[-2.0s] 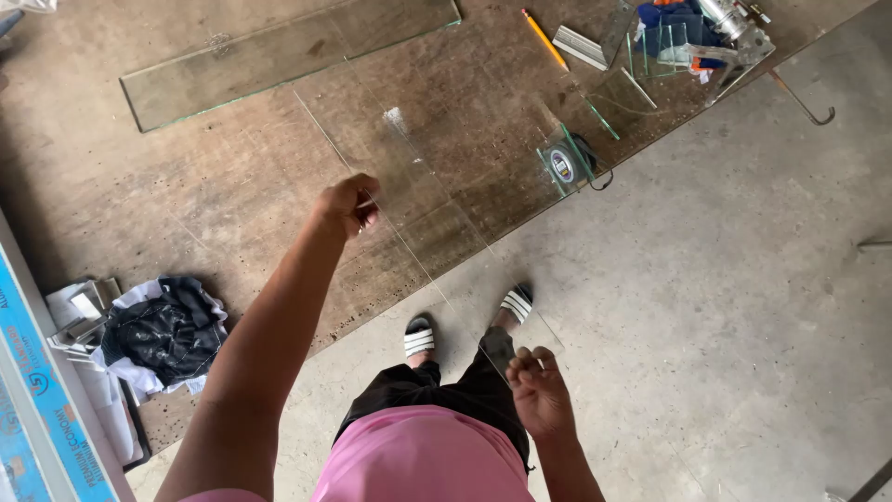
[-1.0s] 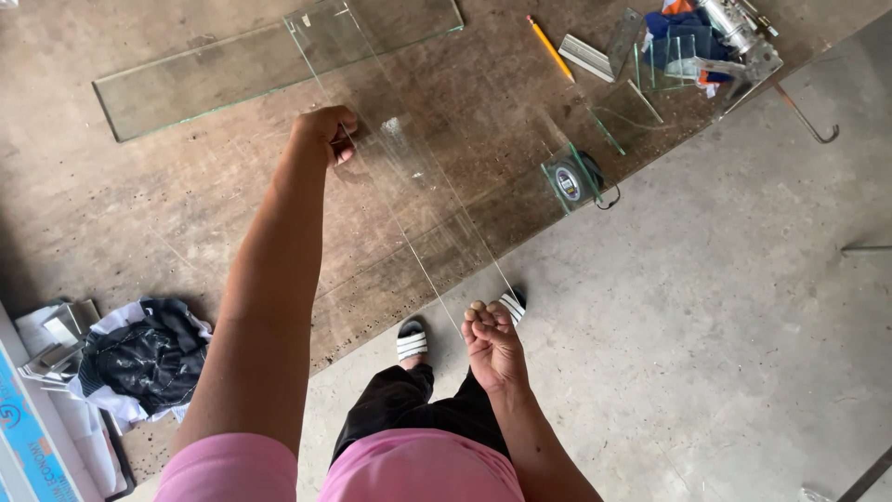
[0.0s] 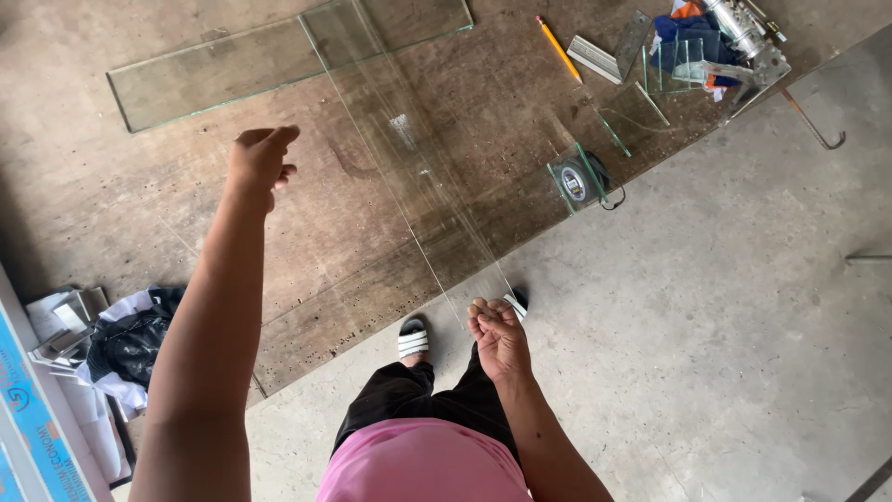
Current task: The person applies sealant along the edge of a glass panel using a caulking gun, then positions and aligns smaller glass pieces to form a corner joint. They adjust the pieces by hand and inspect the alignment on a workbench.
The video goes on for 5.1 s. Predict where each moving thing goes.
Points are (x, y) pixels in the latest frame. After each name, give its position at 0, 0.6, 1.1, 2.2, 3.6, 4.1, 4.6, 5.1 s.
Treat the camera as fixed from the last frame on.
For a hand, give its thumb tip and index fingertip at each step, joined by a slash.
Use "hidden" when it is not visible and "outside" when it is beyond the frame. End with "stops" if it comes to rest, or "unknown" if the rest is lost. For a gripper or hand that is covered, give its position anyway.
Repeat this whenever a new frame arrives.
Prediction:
metal caulking gun: (739, 28) (739, 28) (739, 28) outside (557, 482) (549, 468) stops
left hand: (296, 130)/(288, 139) (246, 184)/(228, 188) (167, 269)/(171, 288) (335, 230)/(339, 222) (476, 304)/(491, 285) (490, 315)/(503, 294) stops
right hand: (479, 317)/(492, 304) (514, 320)/(512, 304) (739, 104)/(764, 111) (820, 396)/(856, 350) outside outside stops

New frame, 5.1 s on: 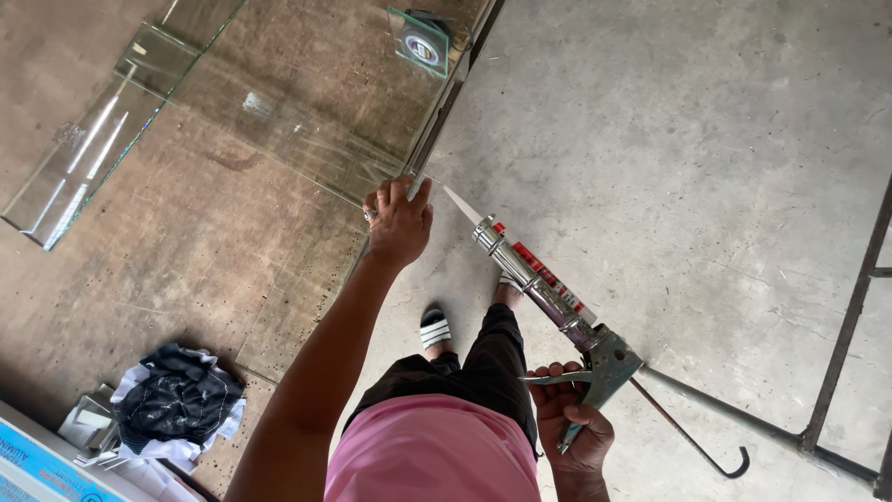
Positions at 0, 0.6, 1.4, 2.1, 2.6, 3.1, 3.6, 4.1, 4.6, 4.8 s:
metal caulking gun: (551, 297) (543, 298) (544, 298) (544, 301) (544, 306) (541, 316) (535, 330) (530, 340) (602, 300) (630, 174)
left hand: (429, 209)/(429, 182) (427, 209)/(437, 184) (424, 206)/(438, 185) (421, 212)/(436, 194) (414, 220)/(430, 202) (407, 232)/(424, 214) (399, 242)/(417, 227) (393, 256)/(409, 238) (222, 248)/(221, 219) (220, 270)/(200, 244)
right hand: (569, 413)/(569, 367) (562, 409)/(562, 363) (559, 408)/(561, 366) (561, 413)/(562, 371) (563, 420)/(563, 377) (563, 431)/(560, 387) (560, 445)/(558, 403) (558, 454)/(554, 411) (658, 417)/(640, 362) (678, 295)/(669, 237)

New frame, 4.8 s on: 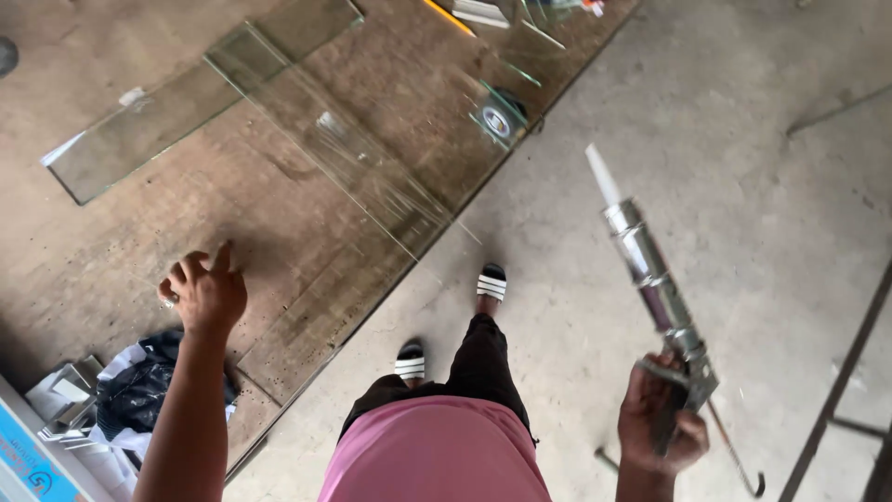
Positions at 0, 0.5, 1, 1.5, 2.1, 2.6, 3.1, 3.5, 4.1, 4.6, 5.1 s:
long clear glass panel: (341, 148) (341, 148) (341, 148) (341, 148) (340, 151) (343, 152) (343, 152) (352, 155) (360, 164) (260, 97) (120, 202)
metal caulking gun: (663, 300) outside outside outside stops
left hand: (239, 272)/(228, 242) (224, 293)/(222, 293) (235, 303)/(224, 317) (297, 179)/(272, 192) (338, 179)/(317, 176) (369, 266)/(370, 277) (399, 306)/(396, 307) (394, 146)/(386, 113) (354, 160)/(353, 154) (340, 132)/(333, 113) (265, 170)/(236, 160)
right hand: (681, 418)/(679, 360) (663, 38)/(654, 17) outside outside/(637, 7) (369, 149)/(387, 162) (452, 185)/(469, 178) (463, 244)/(467, 241) (469, 232)/(456, 231) (467, 230)/(455, 233) (492, 200)/(467, 182) (336, 156)/(322, 140)

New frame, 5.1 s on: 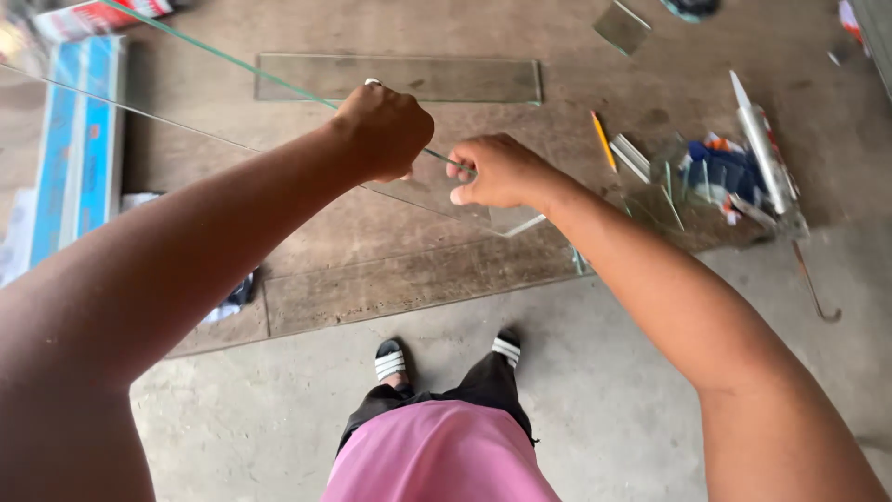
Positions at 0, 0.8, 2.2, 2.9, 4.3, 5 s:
long clear glass panel: (293, 123) (355, 241) (398, 245) (389, 239) (408, 244) (409, 252)
left hand: (402, 172)/(389, 153) (392, 240)/(394, 235) (422, 249)/(423, 238) (410, 246)/(413, 235) (373, 280)/(321, 269) (369, 285)/(322, 274)
right hand: (458, 198)/(456, 179) (623, 154)/(630, 138) (579, 225)/(573, 199) (448, 241)/(449, 236) (468, 248)/(467, 242) (466, 248)/(465, 244)

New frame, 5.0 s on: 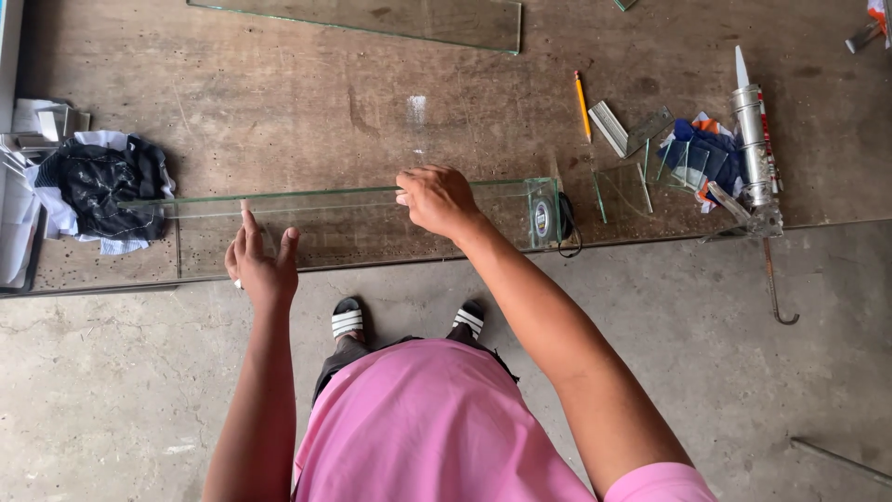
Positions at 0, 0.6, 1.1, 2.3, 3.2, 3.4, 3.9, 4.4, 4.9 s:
left hand: (297, 230)/(244, 212) (292, 230)/(249, 212) (290, 231)/(252, 211) (291, 231)/(256, 214) (296, 231)/(261, 212) (294, 232)/(261, 213) (293, 231)/(260, 212) (286, 232)/(247, 222) (330, 218)/(319, 191)

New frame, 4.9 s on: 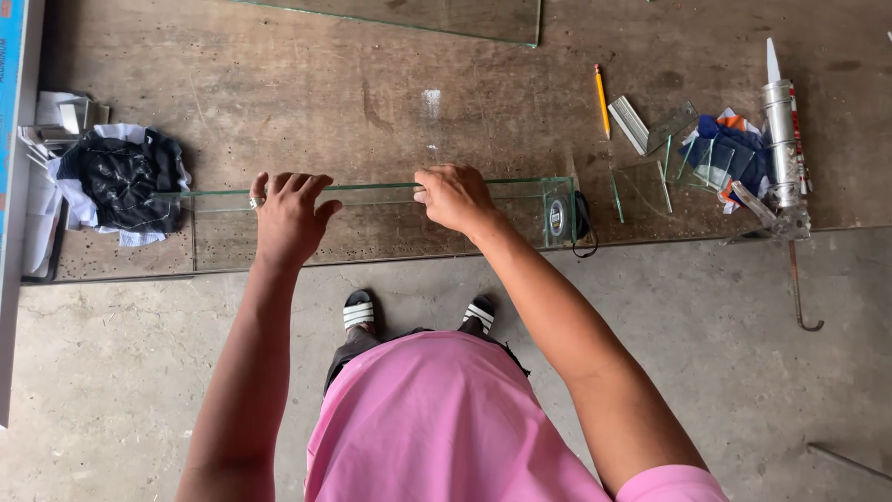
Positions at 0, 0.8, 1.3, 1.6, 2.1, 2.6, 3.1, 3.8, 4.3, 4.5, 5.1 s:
round tape measure: (564, 216) (564, 216) (564, 216) (564, 216) (564, 216) (564, 216) (564, 216) (574, 214) (579, 212) (600, 192) (574, 123)
left hand: (340, 208)/(328, 181) (336, 198)/(326, 189) (336, 198)/(327, 190) (335, 197)/(326, 188) (335, 198)/(326, 189) (335, 199)/(326, 189) (365, 200)/(358, 167) (531, 202)/(571, 182) (532, 196)/(569, 182) stops
right hand: (420, 197)/(422, 192) (580, 196)/(583, 188) (573, 199)/(577, 189) (567, 201)/(577, 189) (565, 204)/(571, 192) (564, 204)/(570, 190) (568, 197)/(578, 183) (568, 245)/(575, 185) (575, 248)/(574, 189) (589, 228)/(596, 169) (551, 155)/(587, 110)

